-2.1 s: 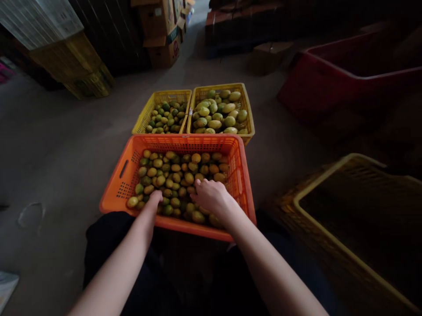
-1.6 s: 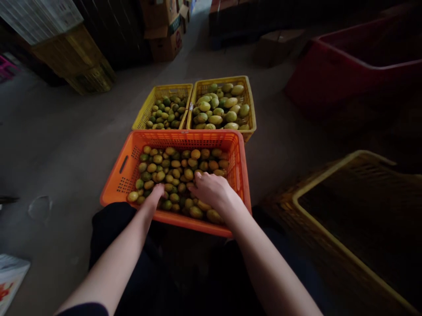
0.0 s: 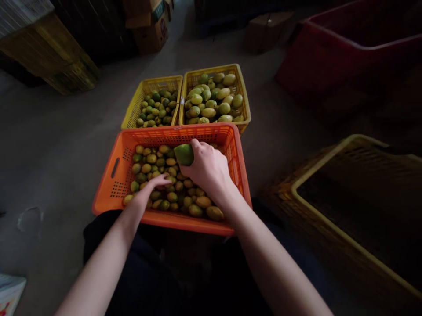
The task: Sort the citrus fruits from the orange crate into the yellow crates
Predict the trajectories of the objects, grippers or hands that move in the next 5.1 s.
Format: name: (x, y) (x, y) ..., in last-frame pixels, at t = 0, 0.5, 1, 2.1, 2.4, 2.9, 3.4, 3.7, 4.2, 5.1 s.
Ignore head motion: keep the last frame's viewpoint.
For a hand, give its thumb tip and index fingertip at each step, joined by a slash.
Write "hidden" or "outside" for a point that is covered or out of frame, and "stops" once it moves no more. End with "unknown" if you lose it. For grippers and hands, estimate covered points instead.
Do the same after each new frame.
large green citrus fruit: (184, 154) (184, 148) (171, 142) (168, 149) (162, 160) (153, 190) (182, 191) (197, 192) (171, 188) (169, 189)
small yellow citrus fruit: hidden (156, 159) (146, 143) (134, 157) (138, 158) (133, 182) (117, 184) (147, 189) (153, 183) (139, 194)
right hand: (183, 163)/(189, 151) (178, 145)/(182, 140) (166, 154)/(178, 135) (164, 161)/(169, 133) (152, 164)/(167, 142) (147, 173)/(147, 174) unknown

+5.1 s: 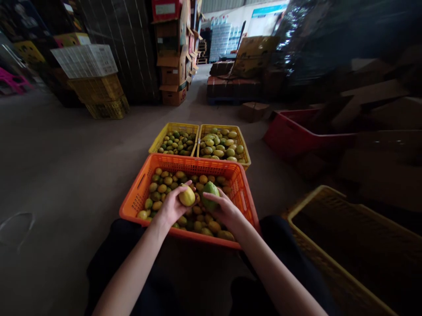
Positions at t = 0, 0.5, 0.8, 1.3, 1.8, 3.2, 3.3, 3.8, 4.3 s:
large green citrus fruit: (210, 195) (207, 195) (205, 191) (203, 191) hidden (209, 187) (209, 186) (212, 193) (210, 199)
small yellow citrus fruit: (187, 196) (181, 192) (183, 189) (186, 189) (190, 196) (189, 187) (189, 186) (183, 189) (182, 194)
left hand: (188, 188)/(191, 182) (193, 200)/(185, 186) (191, 196)/(182, 186) (186, 192)/(183, 185) (186, 189)/(191, 194) (193, 193)/(185, 183) (191, 190)/(187, 183) (181, 183)/(187, 182) (179, 183)/(187, 186)
right hand: (203, 193)/(207, 187) (199, 204)/(205, 186) (199, 198)/(205, 187) (202, 193)/(201, 187) unknown

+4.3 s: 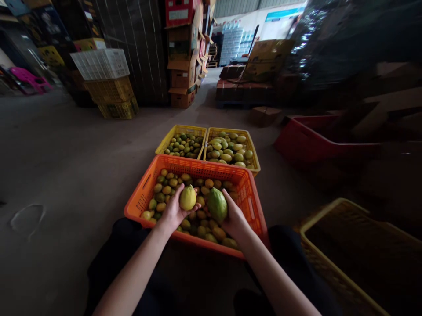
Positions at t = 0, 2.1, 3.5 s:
large green citrus fruit: (217, 205) (219, 207) (217, 195)
left hand: (185, 186)/(193, 189) (178, 187)/(186, 191) (193, 197)/(192, 182)
right hand: (220, 188)/(213, 193) (220, 201)/(218, 198) (209, 200)/(216, 190)

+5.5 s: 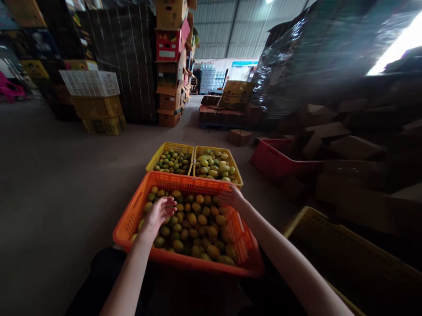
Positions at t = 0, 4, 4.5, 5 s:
right hand: (228, 186)/(224, 186) (230, 205)/(230, 204) (224, 208)/(225, 205) (225, 203)/(222, 202)

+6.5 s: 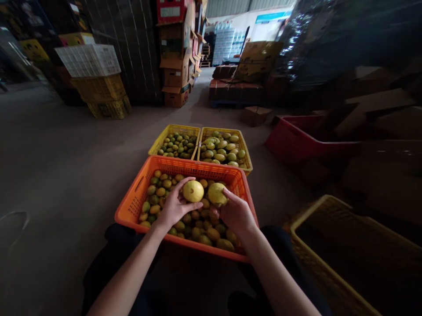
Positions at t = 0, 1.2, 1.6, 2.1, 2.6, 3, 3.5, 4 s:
large yellow-green citrus fruit: (218, 194) hidden (211, 194) (208, 197) (205, 196) (208, 201) (208, 199) (211, 190)
round yellow citrus fruit: (193, 190) (186, 196) (190, 192) (186, 193) (185, 191) (186, 194) (186, 196) (188, 191)
left hand: (204, 204)/(195, 181) (192, 200)/(191, 192) (187, 191)/(189, 190) (189, 190)/(191, 188) (185, 186)/(191, 189) (183, 184)/(191, 190) (183, 185)/(192, 194) (198, 199)/(187, 181)

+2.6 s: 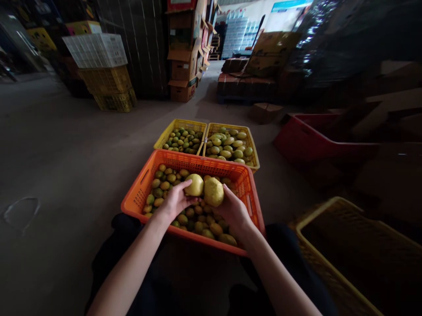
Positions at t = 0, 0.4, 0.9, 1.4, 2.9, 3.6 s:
large yellow-green citrus fruit: (213, 191) (216, 196) (216, 194) (219, 185) (222, 186) (222, 181)
left hand: (192, 180)/(198, 184) (191, 179)/(199, 185) (191, 180)/(200, 189) (206, 193)/(195, 175) (207, 190)/(205, 188) (190, 181)/(194, 174)
right hand: (223, 182)/(211, 182) (218, 184)/(212, 186) (219, 182)/(212, 191) (214, 190)/(221, 179) (223, 185)/(218, 180) (233, 186)/(229, 176)

